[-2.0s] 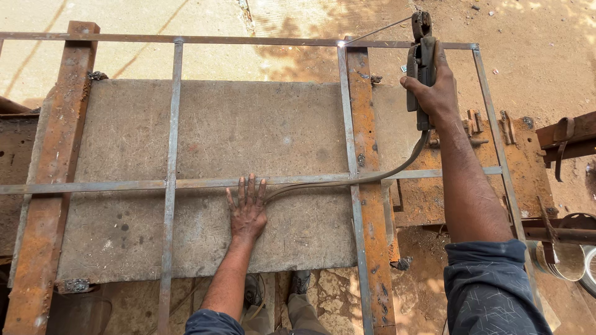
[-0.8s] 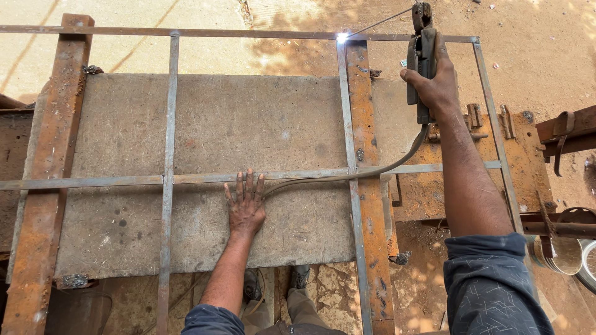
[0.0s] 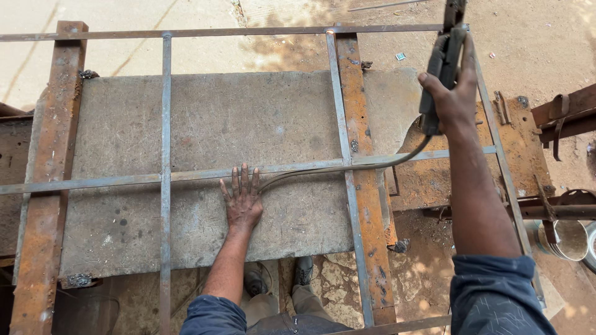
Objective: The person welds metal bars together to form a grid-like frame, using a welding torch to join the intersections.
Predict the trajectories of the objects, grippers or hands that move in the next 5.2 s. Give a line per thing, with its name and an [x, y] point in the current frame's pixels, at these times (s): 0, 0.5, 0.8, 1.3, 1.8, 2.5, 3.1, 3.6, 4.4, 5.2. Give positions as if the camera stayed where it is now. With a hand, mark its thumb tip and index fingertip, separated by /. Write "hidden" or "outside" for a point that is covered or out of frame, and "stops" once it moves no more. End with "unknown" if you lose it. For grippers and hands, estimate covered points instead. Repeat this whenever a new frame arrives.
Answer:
black welding electrode holder with rod: [444, 70] [453, 221] [431, 216] [427, 216] [424, 219] [423, 217] stops
welding cable: [343, 168] [327, 214] [308, 218] [306, 211] [307, 213] [308, 210] stops
left hand: [251, 195]/[254, 169] [265, 184]/[259, 166] [256, 203]/[254, 189] [255, 199]/[255, 190] [258, 200]/[256, 189] [261, 198]/[256, 189] [263, 198]/[255, 184] stops
right hand: [423, 82]/[473, 36] [429, 230]/[484, 192] [405, 228]/[456, 193] [403, 227]/[453, 192] [401, 229]/[449, 192] stops

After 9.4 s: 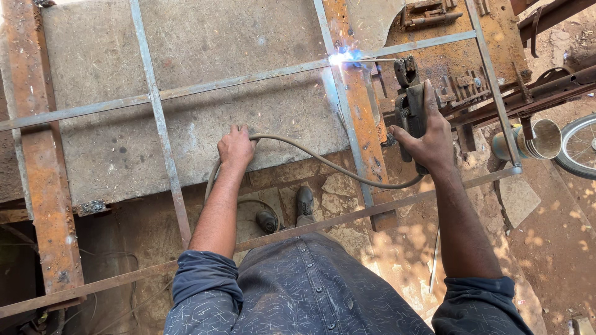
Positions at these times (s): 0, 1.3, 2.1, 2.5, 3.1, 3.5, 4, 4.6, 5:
black welding electrode holder with rod: [411, 111] [415, 111] [435, 113] [568, 113] [571, 113] [552, 112] [535, 105] stops
welding cable: [300, 147] [303, 147] [304, 154] [334, 187] [417, 148] [402, 162] [393, 161] stops
left hand: [256, 144]/[244, 130] [258, 142]/[247, 128] [248, 151]/[240, 133] [223, 187]/[224, 174] [356, 154]/[353, 148] [333, 161]/[329, 148] [325, 147]/[318, 147] stops
right hand: [392, 130]/[431, 81] [395, 130]/[436, 81] [410, 132]/[463, 85] [529, 132]/outside [550, 116]/outside [527, 120]/[582, 84] [513, 113]/[565, 76] stops

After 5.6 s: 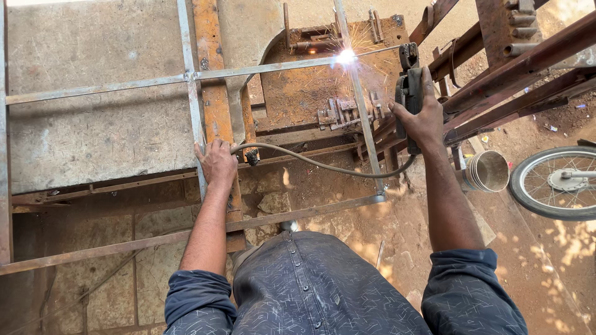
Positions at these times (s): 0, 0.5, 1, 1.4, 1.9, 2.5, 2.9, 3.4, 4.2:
black welding electrode holder with rod: [410, 96] [408, 93] [407, 87] [406, 91] [408, 90] [408, 87] [406, 87] [409, 89] [433, 174]
welding cable: [305, 160] [305, 159] [307, 156] [304, 159] [305, 157] [305, 157] [304, 159] [308, 163] [255, 256]
left hand: [234, 150]/[229, 151] [235, 156]/[232, 153] [233, 156]/[232, 152] [232, 160]/[229, 153] [231, 158]/[230, 152] [231, 159]/[229, 152] [233, 161]/[228, 154] [231, 162]/[230, 156] [173, 299]/[170, 291]
right hand: [393, 106]/[429, 68] [391, 102]/[424, 62] [391, 96]/[423, 58] [389, 101]/[422, 63] [391, 101]/[425, 60] [392, 97]/[423, 56] [389, 98]/[420, 55] [391, 100]/[422, 56] [421, 175]/[433, 148]

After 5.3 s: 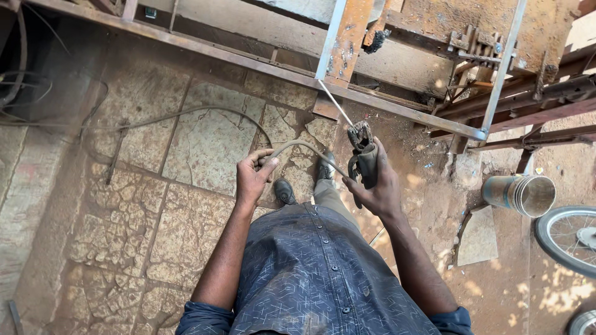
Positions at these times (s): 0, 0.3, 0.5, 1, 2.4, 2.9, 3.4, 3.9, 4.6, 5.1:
black welding electrode holder with rod: [365, 155] [362, 152] [359, 153] [359, 154] [363, 155] [363, 156] [363, 154] [363, 154] [365, 151] [393, 146]
welding cable: [300, 142] [295, 145] [294, 145] [293, 146] [293, 149] [292, 150] [291, 150] [290, 152] [293, 167] [285, 184]
left hand: [276, 160]/[274, 150] [273, 163]/[271, 154] [274, 162]/[272, 154] [275, 163]/[273, 156] [276, 167]/[273, 159] [276, 168]/[273, 159] [275, 169]/[272, 160] [275, 170]/[271, 162] [271, 184]/[268, 180] [279, 275]/[284, 272]
right hand: [345, 180]/[376, 137] [343, 176]/[374, 133] [342, 178]/[371, 134] [343, 179]/[370, 135] [344, 178]/[372, 134] [344, 177]/[372, 134] [344, 175]/[371, 131] [344, 173]/[371, 130] [348, 172]/[371, 127] [383, 144]/[392, 128]

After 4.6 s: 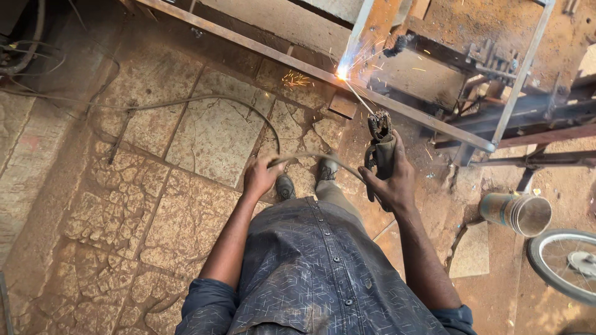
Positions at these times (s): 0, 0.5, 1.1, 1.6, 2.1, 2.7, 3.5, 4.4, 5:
black welding electrode holder with rod: [382, 152] [411, 152] [403, 147] [417, 132] [420, 124] [428, 105] [408, 84] [355, 58] [348, 72]
welding cable: [305, 154] [295, 168] [304, 182] [322, 186] [331, 183] [322, 187] [330, 177] [306, 168] [305, 163]
left hand: [280, 167]/[278, 162] [270, 257]/[275, 254] [301, 246]/[300, 227] [314, 303]/[309, 299] [337, 278]/[327, 266] [309, 299]/[308, 253] [342, 275]/[324, 268] [321, 267]/[328, 268] [317, 258]/[313, 249]
right hand: [361, 169]/[394, 129] [402, 148]/[414, 134] [396, 148]/[397, 126] [412, 135]/[412, 110] [415, 127]/[413, 102] [425, 109]/[419, 79] [398, 92]/[403, 47] [341, 76]/[350, 10] [337, 93]/[340, 29]

